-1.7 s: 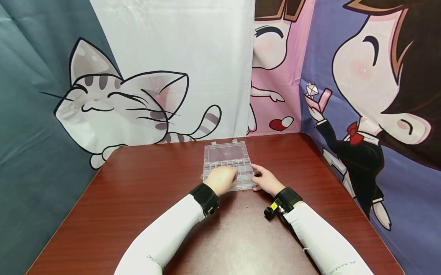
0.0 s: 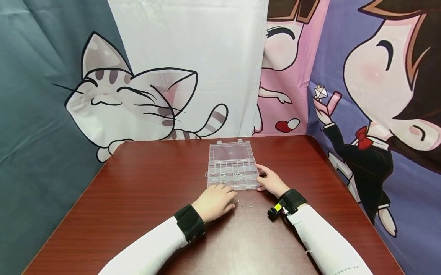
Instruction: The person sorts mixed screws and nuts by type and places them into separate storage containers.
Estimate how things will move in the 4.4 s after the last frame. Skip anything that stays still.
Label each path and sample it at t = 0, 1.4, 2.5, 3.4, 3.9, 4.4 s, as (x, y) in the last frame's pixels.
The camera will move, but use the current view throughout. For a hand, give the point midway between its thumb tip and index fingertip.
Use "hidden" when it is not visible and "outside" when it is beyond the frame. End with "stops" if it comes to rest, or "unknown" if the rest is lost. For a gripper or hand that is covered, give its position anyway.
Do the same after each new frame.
left hand: (231, 200) (234, 203) (234, 180) (235, 185) (234, 188) (236, 207)

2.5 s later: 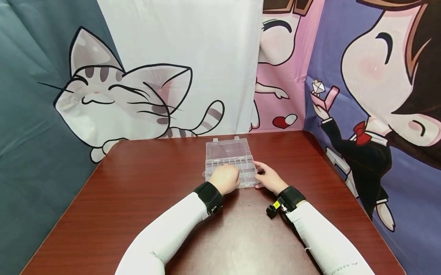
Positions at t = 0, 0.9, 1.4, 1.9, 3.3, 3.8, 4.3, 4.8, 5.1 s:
left hand: (231, 178) (232, 183) (231, 187) (234, 206) (235, 184) (232, 180) (237, 178) (233, 189) (235, 198)

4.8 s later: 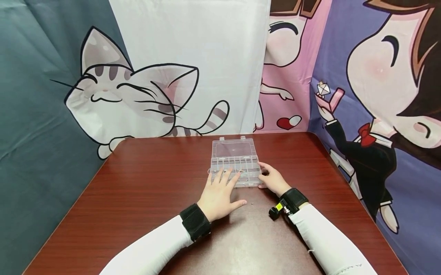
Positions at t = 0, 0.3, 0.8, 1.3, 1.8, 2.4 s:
left hand: (237, 187) (240, 197) (247, 203) (246, 200) (244, 205) (244, 197)

